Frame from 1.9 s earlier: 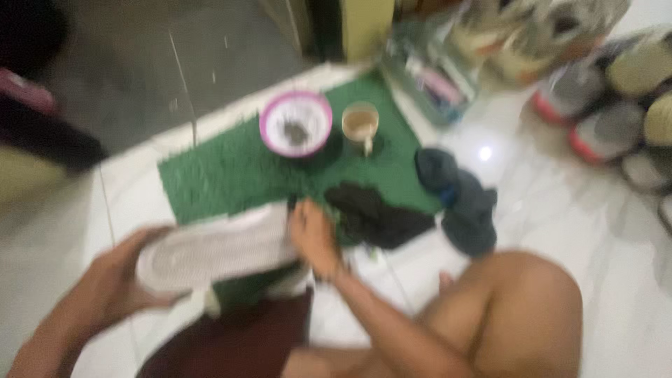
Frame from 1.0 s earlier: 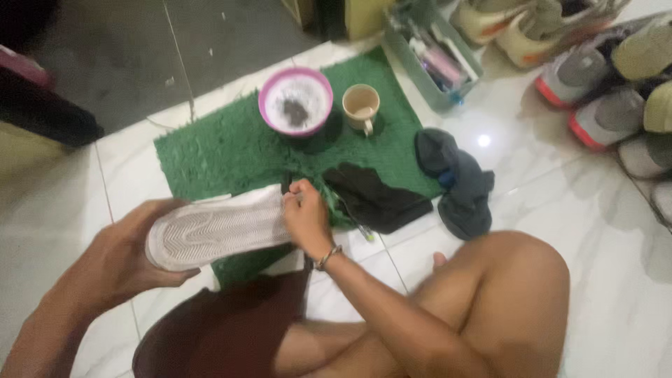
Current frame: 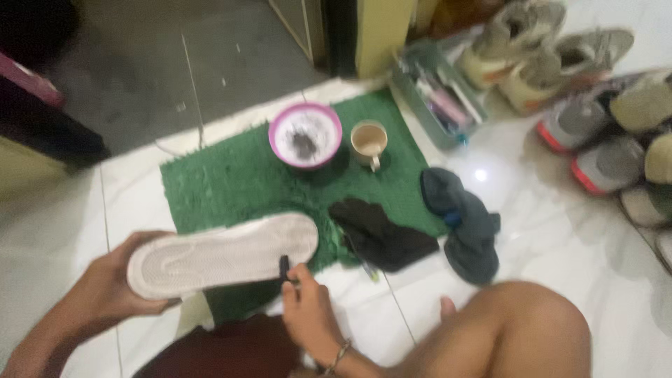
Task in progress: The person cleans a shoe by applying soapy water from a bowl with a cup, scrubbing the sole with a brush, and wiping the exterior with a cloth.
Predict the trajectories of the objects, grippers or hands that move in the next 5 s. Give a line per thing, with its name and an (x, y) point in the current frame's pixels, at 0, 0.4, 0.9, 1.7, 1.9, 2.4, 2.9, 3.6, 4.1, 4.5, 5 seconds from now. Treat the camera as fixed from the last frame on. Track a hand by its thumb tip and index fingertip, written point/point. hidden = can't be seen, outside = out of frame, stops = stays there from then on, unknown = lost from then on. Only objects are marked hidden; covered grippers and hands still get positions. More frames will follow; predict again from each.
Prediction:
black and white sneaker: (223, 255) (226, 257) (191, 190) (207, 160) (207, 157) (175, 63) (252, 68) (260, 71) (263, 70) (265, 73) (257, 65)
black toothbrush: (287, 276) (311, 231) (355, 214) stops
beige mug: (369, 143) (369, 143) (367, 152) (292, 123) (293, 133) (307, 130) (308, 77) outside outside (312, 52) (319, 92)
left hand: (183, 305)/(173, 236) (189, 312)/(173, 250) (169, 216)/(112, 123) (158, 118)/(115, 129) (146, 104)/(116, 116) outside outside outside outside outside outside
right hand: (285, 279)/(284, 275) (310, 236)/(308, 239) (370, 172)/(389, 165) (301, 141)/(306, 133) (305, 147)/(309, 144) (326, 125)/(334, 135) (328, 58)/(340, 85) outside outside (299, 5)/(327, 9) (316, 60)/(326, 59)

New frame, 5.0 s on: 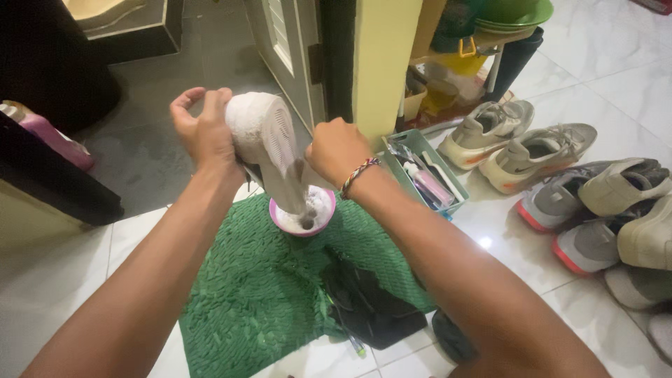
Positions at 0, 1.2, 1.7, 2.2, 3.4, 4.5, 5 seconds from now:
black and white sneaker: (269, 150) (221, 175) (212, 188) (201, 204) (178, 204) (166, 188) (163, 187)
beige mug: (318, 170) (322, 187) (338, 205) (369, 216) stops
black cloth: (372, 305) (372, 305) (372, 305) (372, 305) (396, 282) (434, 231) (431, 233)
left hand: (224, 93)/(200, 90) (139, 136)/(133, 118) (118, 164)/(116, 153) (94, 186)/(94, 174) (68, 197)/(66, 187) (41, 184)/(37, 174) (32, 179)/(27, 171)
right hand: (316, 146)/(325, 145) (333, 219)/(335, 218) (346, 229)/(345, 226) (377, 233)/(382, 234) (374, 264)/(385, 266) (490, 212)/(452, 191) (488, 210)/(451, 192)

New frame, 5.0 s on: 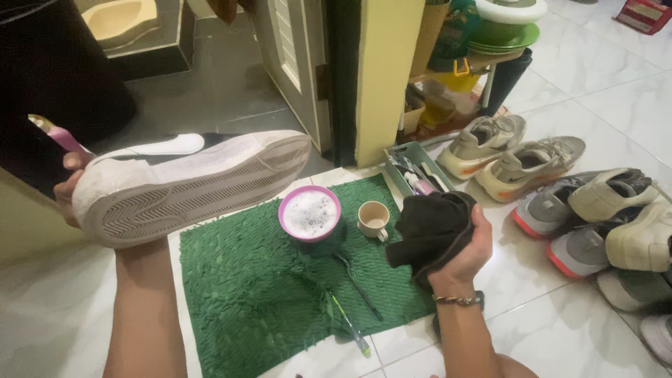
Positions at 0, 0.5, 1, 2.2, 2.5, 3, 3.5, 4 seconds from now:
black and white sneaker: (193, 185) (218, 182) (219, 265) (196, 278) (204, 285) (204, 296) (179, 312) (178, 308)
black cloth: (432, 233) (425, 232) (236, 265) (200, 242) (275, 291) (274, 284) (254, 285) (277, 286)
left hand: (89, 175)/(86, 168) (146, 150)/(144, 144) (197, 214)/(199, 218) (166, 234)/(174, 237) (149, 245)/(160, 247) (141, 262)/(155, 261) (91, 306)/(121, 287) outside/(67, 319)
right hand: (481, 207)/(448, 192) (484, 209)/(436, 190) (238, 246)/(243, 234) (205, 278)/(207, 251) (272, 309)/(273, 310) (268, 302)/(271, 303) (255, 302)/(260, 298) (298, 243)/(262, 240)

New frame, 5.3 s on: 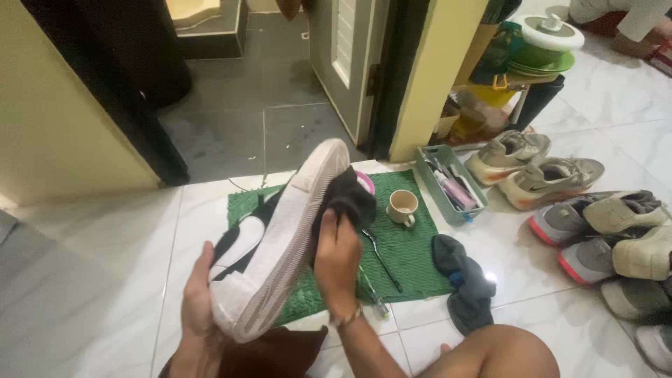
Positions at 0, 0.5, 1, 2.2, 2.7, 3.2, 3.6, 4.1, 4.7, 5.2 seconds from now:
black and white sneaker: (275, 242) (284, 226) (295, 227) (306, 251) (267, 233) (287, 241) (308, 252) (271, 244) (274, 249) (278, 248)
black cloth: (346, 202) (342, 157) (335, 225) (300, 188) (312, 203) (291, 206) (291, 188) (311, 201) (318, 255) (409, 251)
left hand: (209, 250)/(248, 240) (225, 234)/(243, 262) (228, 238)/(255, 234) (227, 192)/(260, 179) (227, 190)/(263, 200) (219, 186)/(267, 183) (228, 190)/(266, 193) (216, 195)/(266, 197) (212, 199)/(265, 203) (205, 189)/(261, 195)
right hand: (333, 213)/(325, 218) (329, 190)/(326, 185) (300, 264)/(303, 249) (250, 217)/(257, 213) (300, 224)/(297, 224) (262, 251)/(264, 236) (264, 229)/(265, 213) (308, 224)/(307, 223) (334, 274)/(326, 262) (386, 247)/(395, 246)

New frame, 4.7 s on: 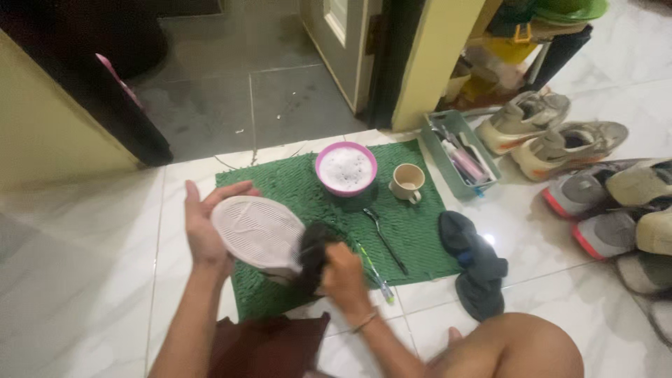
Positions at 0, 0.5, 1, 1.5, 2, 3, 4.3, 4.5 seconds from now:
black and white sneaker: (262, 239) (268, 236) (261, 230) (273, 231) (286, 225) (308, 227) (315, 223) (316, 222)
black toothbrush: (385, 242) (385, 242) (379, 221) (351, 176) (360, 187) (334, 224) (343, 220) (343, 223)
black cloth: (313, 255) (421, 238) (429, 231) stops
left hand: (182, 185)/(249, 185) (173, 172)/(244, 174) (163, 168)/(230, 169) (220, 179)/(250, 173) (236, 175)/(264, 167) (270, 179)/(293, 174) (266, 171)/(297, 175) (268, 170)/(302, 175)
right hand: (333, 261)/(324, 247) (390, 226)/(401, 224) (381, 228)/(385, 218) (354, 169)/(354, 171) (353, 189)/(346, 181) (325, 225)/(316, 219) (335, 228)/(328, 227) (337, 223)/(327, 224)

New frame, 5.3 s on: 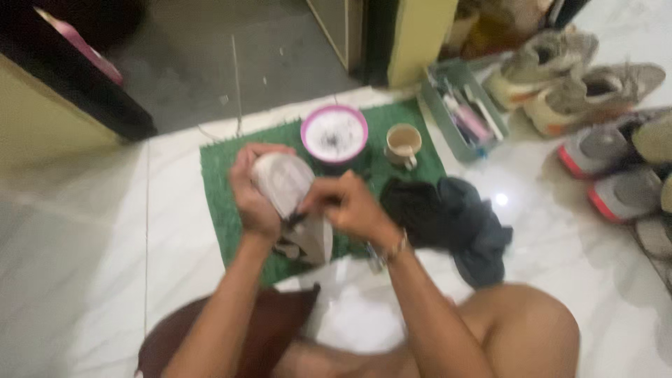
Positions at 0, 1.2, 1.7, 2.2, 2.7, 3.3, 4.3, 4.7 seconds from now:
black toothbrush: (319, 207) (316, 212) (313, 211) (318, 197) (333, 200) (317, 213) (318, 211) (331, 204)
left hand: (238, 157)/(278, 156) (231, 163)/(278, 162) (240, 172)/(281, 169) (241, 170)/(283, 168) (229, 160)/(275, 157) stops
right hand: (325, 213)/(312, 212) (316, 210)/(298, 208) (326, 211)/(301, 202) (326, 200)/(300, 193) (325, 201)/(309, 203) (316, 221)/(301, 222) (322, 221)/(300, 220) (326, 212)/(309, 209)

